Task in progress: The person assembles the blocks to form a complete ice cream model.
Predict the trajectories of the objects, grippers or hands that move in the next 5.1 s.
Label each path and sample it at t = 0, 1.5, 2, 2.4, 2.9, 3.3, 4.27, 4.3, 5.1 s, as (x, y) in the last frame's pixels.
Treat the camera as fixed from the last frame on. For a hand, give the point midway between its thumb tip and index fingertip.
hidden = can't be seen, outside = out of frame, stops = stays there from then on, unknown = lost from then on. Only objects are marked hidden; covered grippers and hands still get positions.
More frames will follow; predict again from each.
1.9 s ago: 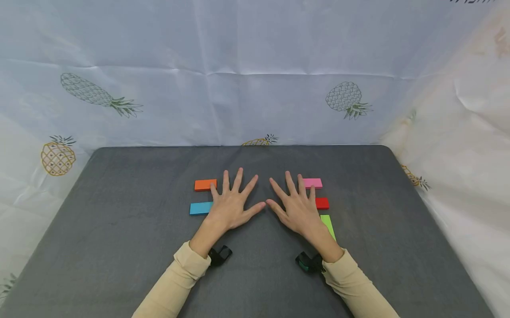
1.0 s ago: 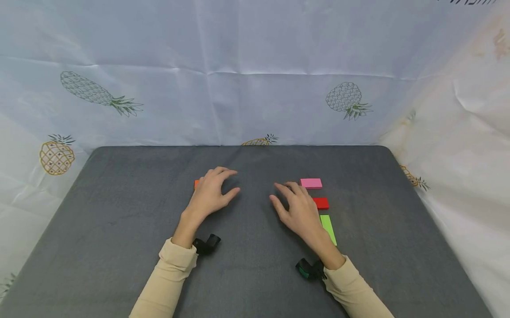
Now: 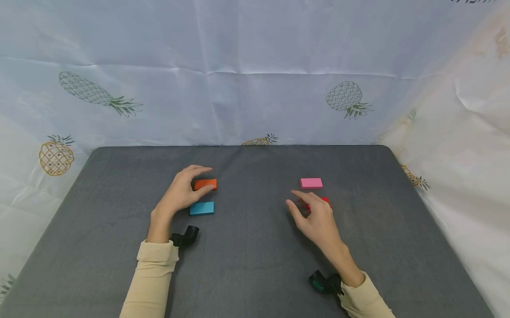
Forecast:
orange block: (206, 184) (206, 184) (206, 184) (206, 184) (206, 184) (206, 184) (218, 186) (219, 186) (242, 192)
lime green block: (329, 228) (329, 228) (328, 230) (328, 230) (326, 229) (321, 227) (301, 226) (300, 226) (292, 228)
left hand: (210, 180) (207, 185) (207, 186) (207, 187) (205, 185) (204, 186) (216, 186) (218, 187) (241, 195)
right hand: (290, 200) (324, 217) (326, 225) (326, 225) (326, 229) (321, 226) (300, 225) (299, 226) (289, 227)

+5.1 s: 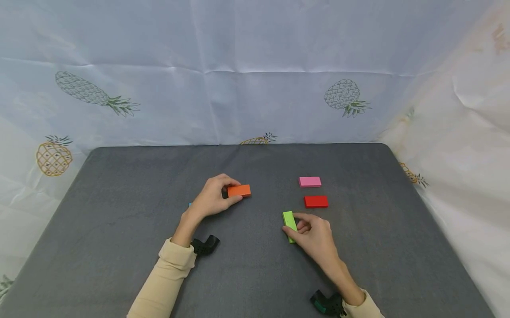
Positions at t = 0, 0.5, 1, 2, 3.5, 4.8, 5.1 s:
orange block: (239, 191) (251, 198) (254, 199) (258, 201) stops
lime green block: (291, 226) (289, 226) (283, 227) (269, 230) (264, 225) hidden (263, 223)
left hand: (240, 194) (253, 200) (257, 201) (259, 203) stops
right hand: (288, 225) (285, 226) (279, 229) (269, 237) (264, 234) unknown

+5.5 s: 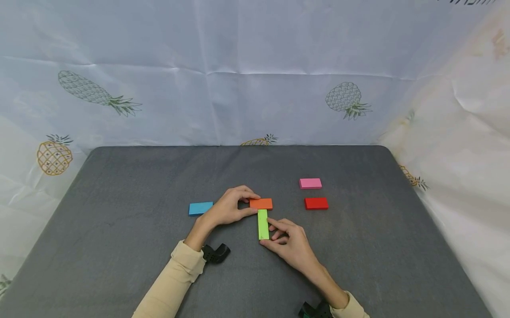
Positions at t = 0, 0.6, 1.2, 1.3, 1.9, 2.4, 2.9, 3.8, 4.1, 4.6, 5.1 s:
left hand: (259, 207) (259, 207) (259, 207) (259, 207) (260, 207) (246, 202) (217, 199) (199, 207) (197, 209) stops
right hand: (262, 234) (268, 218) (265, 202) (266, 203) (267, 208) (267, 208) unknown

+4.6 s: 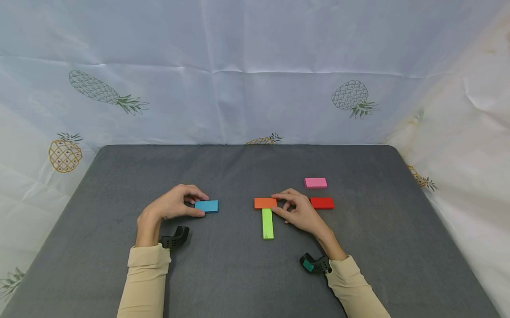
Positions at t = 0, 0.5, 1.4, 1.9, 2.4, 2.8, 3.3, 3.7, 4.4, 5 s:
blue block: (206, 206) (206, 206) (220, 191) (233, 188) (243, 187) (249, 188) (253, 190) (255, 192) stops
left hand: (204, 210) (202, 211) (216, 196) (230, 190) (241, 189) (246, 190) (251, 192) (254, 194) (252, 194) (247, 194)

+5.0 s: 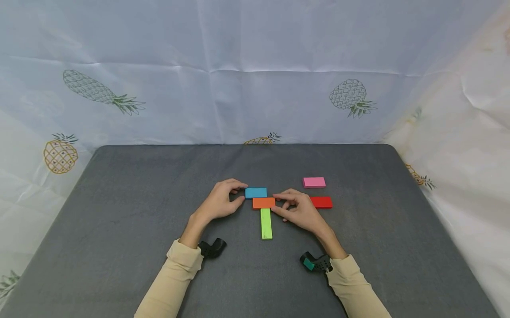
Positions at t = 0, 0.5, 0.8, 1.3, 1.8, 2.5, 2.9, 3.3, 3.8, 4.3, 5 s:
right hand: (272, 206) (272, 205) (273, 206) (273, 206) (273, 207) (273, 207) (275, 206) (288, 200) (315, 200) (330, 203) (331, 203)

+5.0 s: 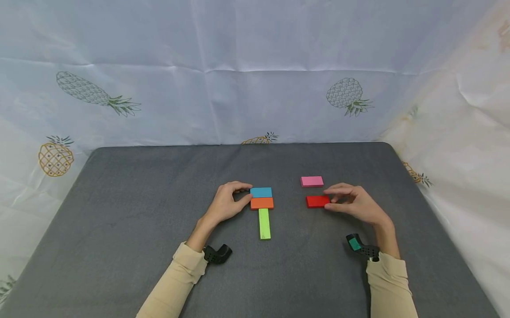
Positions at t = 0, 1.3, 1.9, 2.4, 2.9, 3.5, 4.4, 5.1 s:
red block: (318, 201) (317, 199) (314, 192) (308, 190) (288, 181) (278, 179) (271, 182) (269, 183)
right hand: (328, 202) (323, 204) (320, 197) (313, 195) (293, 185) (283, 182) (274, 185) (279, 184)

